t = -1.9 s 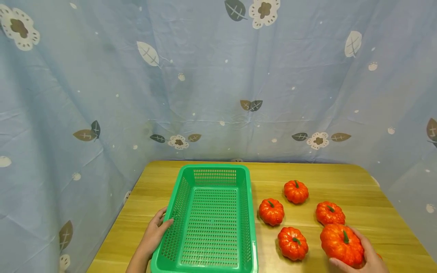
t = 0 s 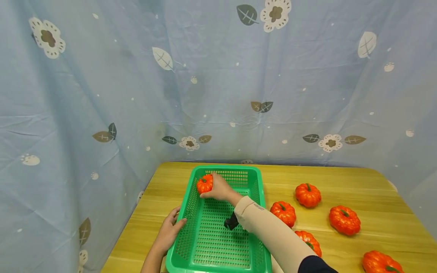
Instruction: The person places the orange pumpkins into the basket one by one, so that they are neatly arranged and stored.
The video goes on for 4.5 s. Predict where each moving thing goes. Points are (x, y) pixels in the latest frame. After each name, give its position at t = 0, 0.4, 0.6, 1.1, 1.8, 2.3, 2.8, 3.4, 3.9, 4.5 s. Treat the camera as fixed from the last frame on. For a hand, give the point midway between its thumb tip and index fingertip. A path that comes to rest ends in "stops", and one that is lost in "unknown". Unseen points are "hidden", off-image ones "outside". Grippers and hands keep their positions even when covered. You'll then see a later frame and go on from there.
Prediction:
orange pumpkin: (206, 185) (207, 191) (208, 193) stops
right hand: (202, 186) (204, 191) (205, 192) (206, 193) (207, 189) (217, 161) (270, 149) (315, 213) (314, 248) (305, 246)

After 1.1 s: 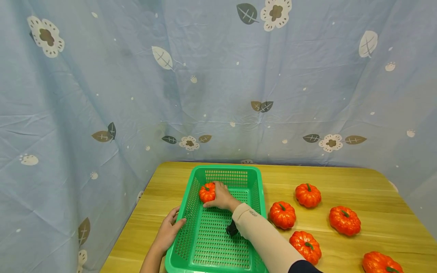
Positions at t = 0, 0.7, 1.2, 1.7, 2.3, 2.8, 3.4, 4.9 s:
orange pumpkin: (305, 247) (305, 247) (305, 247) (305, 247) (305, 247) (305, 247) (307, 248) (260, 169)
right hand: (206, 193) (206, 189) (217, 161) (270, 149) (315, 213) (314, 248) (305, 247) (257, 167)

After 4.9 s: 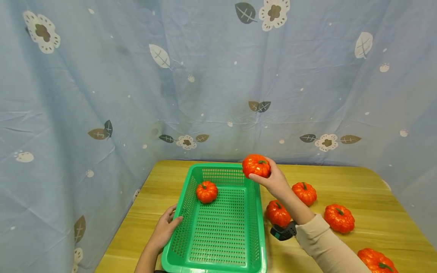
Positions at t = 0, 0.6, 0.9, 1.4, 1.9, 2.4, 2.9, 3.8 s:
orange pumpkin: (256, 167) (227, 178) (230, 186) (230, 188) stops
right hand: (254, 166) (226, 177) (229, 183) (230, 186) (230, 186) (231, 189) (230, 191) (245, 166)

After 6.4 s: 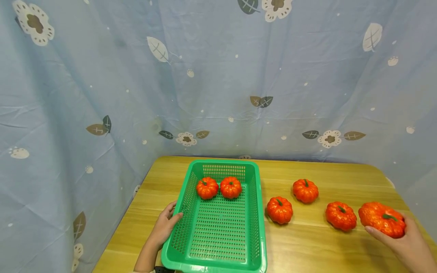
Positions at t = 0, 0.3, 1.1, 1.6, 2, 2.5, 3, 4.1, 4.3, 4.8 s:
orange pumpkin: hidden (341, 179) (223, 170) (201, 203) (201, 210) stops

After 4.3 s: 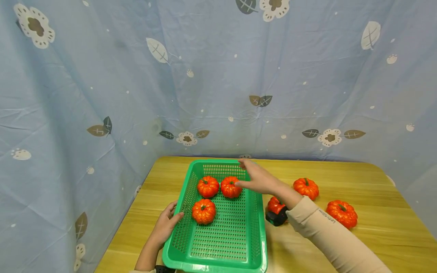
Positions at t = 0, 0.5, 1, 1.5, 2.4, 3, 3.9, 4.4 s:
orange pumpkin: (342, 214) (342, 214) (342, 214) (338, 210) (259, 168) (227, 198) (224, 210) (227, 212)
right hand: (235, 173) (328, 185) (352, 216) (338, 209) (256, 168) (225, 198) (222, 209) (224, 211)

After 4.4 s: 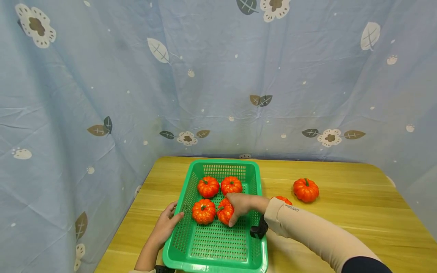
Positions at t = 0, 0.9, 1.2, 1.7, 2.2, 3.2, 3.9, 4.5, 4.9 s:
orange pumpkin: (306, 190) (306, 190) (306, 190) (306, 190) (306, 190) (306, 189) (276, 165) (209, 198) (202, 229)
right hand: (225, 211) (230, 215) (228, 212) (231, 188) (300, 167) (306, 188) (275, 165) (208, 197) (200, 227)

